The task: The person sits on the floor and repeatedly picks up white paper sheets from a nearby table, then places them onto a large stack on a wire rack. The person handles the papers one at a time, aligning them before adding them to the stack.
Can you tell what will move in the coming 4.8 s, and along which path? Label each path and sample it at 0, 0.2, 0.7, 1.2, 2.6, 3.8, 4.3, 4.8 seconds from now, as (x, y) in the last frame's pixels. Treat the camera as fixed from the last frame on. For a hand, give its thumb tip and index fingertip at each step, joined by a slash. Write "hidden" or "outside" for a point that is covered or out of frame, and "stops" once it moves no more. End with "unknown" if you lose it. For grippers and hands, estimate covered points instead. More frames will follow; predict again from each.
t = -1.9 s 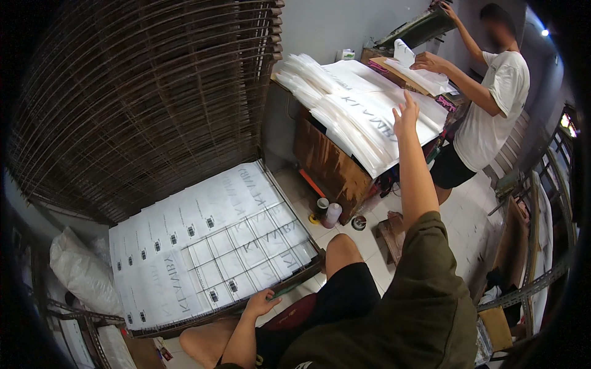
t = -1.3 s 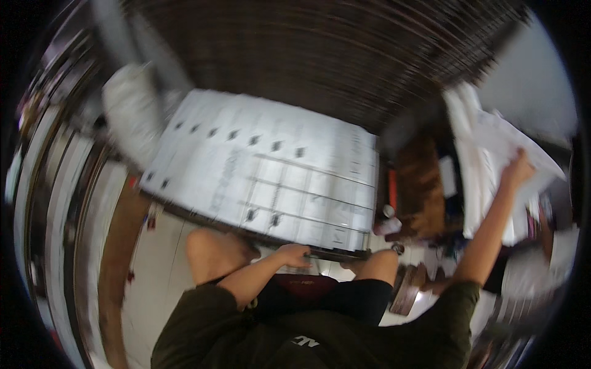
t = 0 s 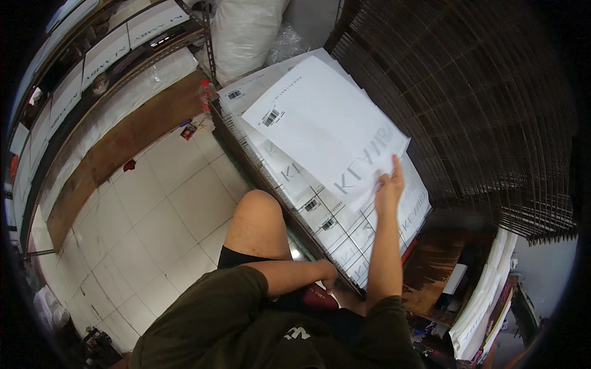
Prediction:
white KLAMBY printed sheet: (325, 129) (307, 146) (304, 156) stops
left hand: (327, 296)/(327, 281) (327, 295)/(330, 282) (329, 297)/(334, 285) (332, 296)/(333, 286) (319, 285)/(319, 267) (321, 281)/(322, 263) (321, 281)/(321, 263) (318, 277)/(317, 258)
right hand: (381, 177)/(394, 156) (344, 189)/(358, 170) (335, 197)/(348, 180) (334, 199)/(349, 182) (442, 327)/(457, 334) (440, 332)/(455, 336) (492, 330)/(491, 329) (491, 308)/(488, 315)

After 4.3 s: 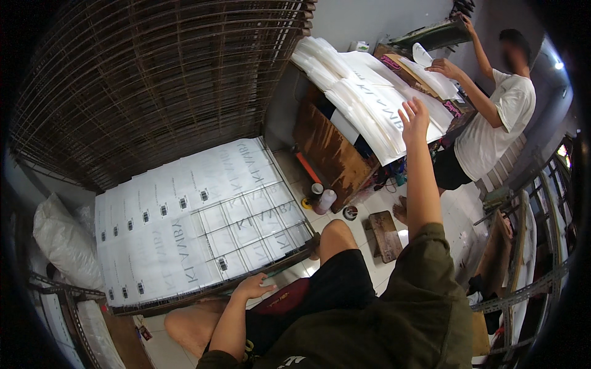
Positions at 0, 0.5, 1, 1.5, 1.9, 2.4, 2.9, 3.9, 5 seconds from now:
white KLAMBY printed sheet: hidden (375, 87) (377, 81) (308, 195) (249, 206) (196, 249) (175, 233) (189, 247) (185, 251)
left hand: (276, 288)/(264, 277) (272, 288)/(260, 279) (278, 283)/(268, 271) (285, 193)/(268, 174) (247, 208)/(244, 214) (297, 307)/(273, 304) (291, 292)/(280, 290) (303, 293)/(295, 287) (301, 296)/(287, 295)
right hand: (416, 99)/(416, 98) (394, 91)/(402, 94) (388, 95)/(389, 94) (294, 175)/(286, 172) (281, 194)/(283, 181) (188, 242)/(161, 243) (222, 213)/(208, 193) (232, 239)/(223, 222) (244, 242)/(238, 226)

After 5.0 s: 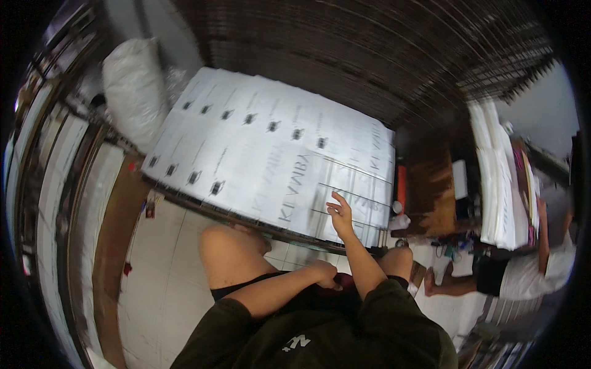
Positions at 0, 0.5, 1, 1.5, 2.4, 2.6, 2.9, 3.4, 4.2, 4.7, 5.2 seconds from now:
white KLAMBY printed sheet: hidden hidden (533, 185) (483, 202) (333, 171) (301, 172) (297, 190) (296, 189) (290, 187) (290, 187) (251, 173)
left hand: (340, 289)/(326, 280) (334, 285)/(313, 276) (351, 268)/(342, 254) (444, 213)/(453, 200) (359, 297)/(357, 286) (336, 290)/(330, 277) (345, 298)/(358, 282) (347, 296)/(354, 283) (346, 297)/(353, 283) (348, 297)/(352, 284) (341, 301)/(333, 289)
right hand: (328, 210)/(333, 193) (530, 212)/(526, 223) (529, 196)/(529, 194) (520, 173)/(523, 151) (417, 157)/(408, 114) (378, 184)/(380, 153) (344, 204)/(349, 182) (344, 203)/(347, 186) (341, 199)/(343, 181) (340, 198)/(343, 181) (368, 195)/(378, 181)

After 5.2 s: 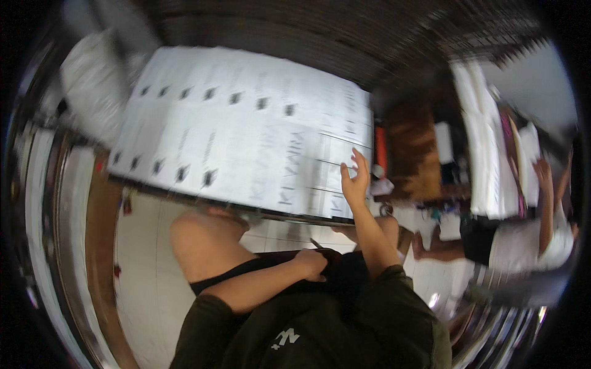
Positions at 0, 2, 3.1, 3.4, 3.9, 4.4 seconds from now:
white KLAMBY printed sheet: hidden (337, 185) (288, 170) (287, 170) (288, 168) (284, 171)
left hand: (324, 281)/(315, 269) (370, 298)/(357, 290) (353, 271)/(350, 259) stops
right hand: (344, 166)/(354, 151) (367, 178)/(362, 163) (340, 183)/(341, 164) stops

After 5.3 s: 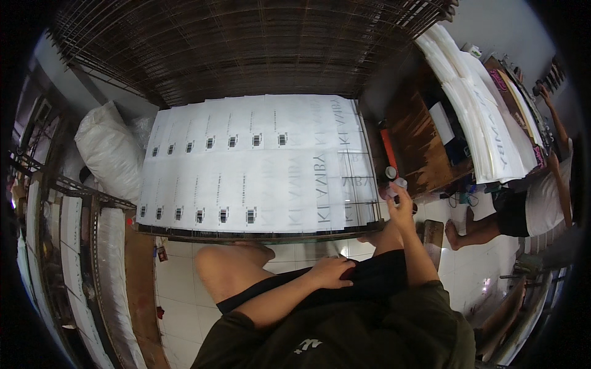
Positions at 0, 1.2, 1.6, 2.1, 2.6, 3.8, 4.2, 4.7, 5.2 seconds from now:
white KLAMBY printed sheet: hidden hidden (514, 121) (510, 105) (377, 169) (321, 192) (320, 193) (319, 192) (317, 189)
left hand: (352, 284)/(353, 265) (332, 272)/(329, 250) (333, 268)/(329, 246) (341, 267)/(338, 248) (342, 280)/(330, 270) stops
right hand: (389, 199)/(391, 186) (517, 166)/(532, 170) (527, 131)/(516, 131) (528, 85)/(535, 80) (429, 79)/(404, 49) (370, 192)/(370, 172) (369, 186)/(367, 167) (368, 189)/(369, 170) (389, 197)/(390, 181)

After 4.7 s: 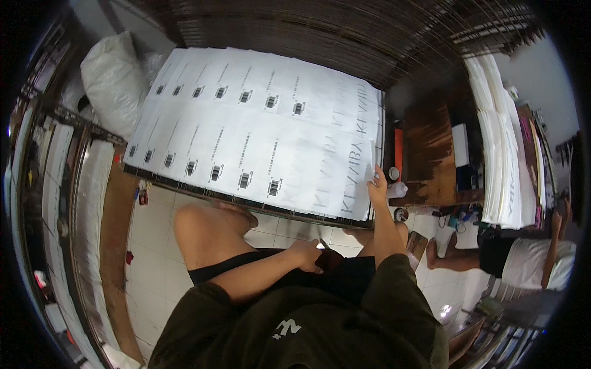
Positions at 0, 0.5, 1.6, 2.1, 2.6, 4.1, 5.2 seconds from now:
white KLAMBY printed sheet: hidden hidden hidden hidden hidden (396, 105) (353, 126)
left hand: (321, 273)/(313, 256) (319, 272)/(310, 256) (325, 269)/(318, 251) (325, 267)/(318, 251) (320, 265)/(308, 251) (354, 37)/(339, 26) (315, 150)/(312, 140)
right hand: (369, 184)/(376, 165) (389, 199)/(394, 183) (412, 211)/(413, 208) (410, 218)/(411, 211) (480, 228)/(489, 218) (454, 86)/(451, 84) (379, 174)/(385, 165)

